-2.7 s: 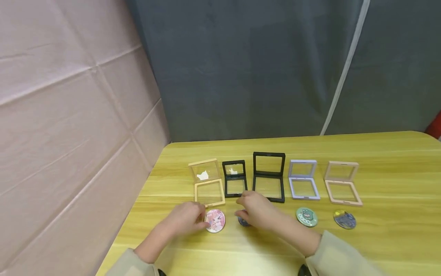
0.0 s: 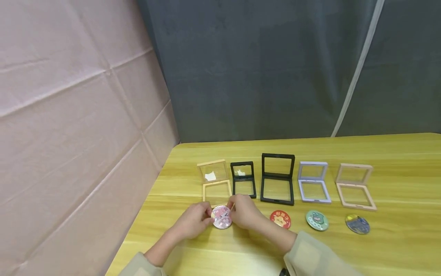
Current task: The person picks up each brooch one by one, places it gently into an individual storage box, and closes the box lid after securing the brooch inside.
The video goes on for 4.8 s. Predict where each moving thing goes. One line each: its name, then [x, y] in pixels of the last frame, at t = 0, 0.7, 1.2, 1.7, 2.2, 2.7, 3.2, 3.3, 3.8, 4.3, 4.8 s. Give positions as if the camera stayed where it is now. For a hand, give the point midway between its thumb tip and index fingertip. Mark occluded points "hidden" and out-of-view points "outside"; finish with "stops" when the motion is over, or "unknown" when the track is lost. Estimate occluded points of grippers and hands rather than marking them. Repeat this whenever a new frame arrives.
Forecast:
pink round brooch: [221, 217] [219, 209] [217, 206] [216, 202] [216, 198] [217, 196] [215, 195] stops
left hand: [211, 222] [210, 211] [208, 207] [207, 204] [208, 200] [208, 198] [207, 196] stops
right hand: [231, 217] [226, 212] [225, 207] [224, 203] [224, 199] [224, 197] [223, 194] stops

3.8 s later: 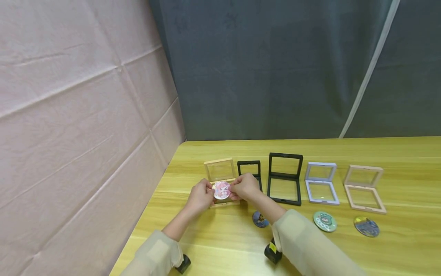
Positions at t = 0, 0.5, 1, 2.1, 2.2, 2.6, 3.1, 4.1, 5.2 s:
left hand: [213, 192] [213, 190] [212, 191] [214, 193] [214, 193] [214, 194] [214, 195] [207, 167] [211, 176]
right hand: [229, 190] [229, 190] [229, 191] [230, 192] [230, 192] [230, 192] [231, 193] [234, 202] [234, 200]

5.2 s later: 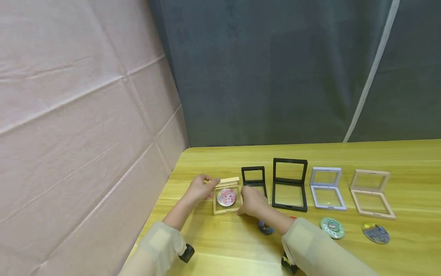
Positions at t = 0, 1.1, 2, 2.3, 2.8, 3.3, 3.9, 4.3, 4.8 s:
left hand: [215, 182] [216, 195] [217, 199] [217, 200] [218, 199] [217, 200] [217, 200] [217, 201] [216, 196]

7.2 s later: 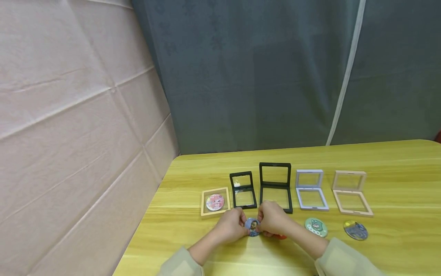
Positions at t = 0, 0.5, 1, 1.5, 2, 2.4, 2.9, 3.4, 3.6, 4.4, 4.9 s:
blue round portrait brooch: [252, 226] [250, 222] [248, 211] [246, 205] [244, 200] stops
left hand: [247, 231] [245, 226] [243, 216] [241, 210] [239, 204] [240, 200] [239, 198] [237, 198] stops
right hand: [259, 231] [256, 224] [254, 216] [252, 209] [250, 205] [250, 201] stops

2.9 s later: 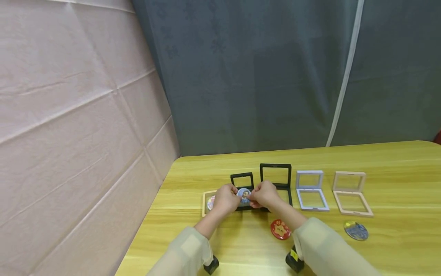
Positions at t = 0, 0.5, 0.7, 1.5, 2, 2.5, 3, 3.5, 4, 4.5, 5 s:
left hand: [239, 198] [238, 199] [238, 199] [237, 201] [236, 201] [239, 201] [238, 200] [229, 180] [236, 178] [237, 178] [238, 185]
right hand: [249, 199] [249, 199] [249, 199] [250, 200] [251, 201] [252, 201] [253, 203] [253, 204] [252, 209] [252, 204] [252, 204]

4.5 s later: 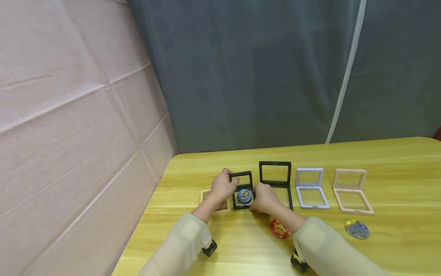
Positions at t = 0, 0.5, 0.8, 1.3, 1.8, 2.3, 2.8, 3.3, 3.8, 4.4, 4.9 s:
left hand: [236, 176] [237, 184] [237, 186] [237, 191] [238, 193] [238, 199] [241, 204] stops

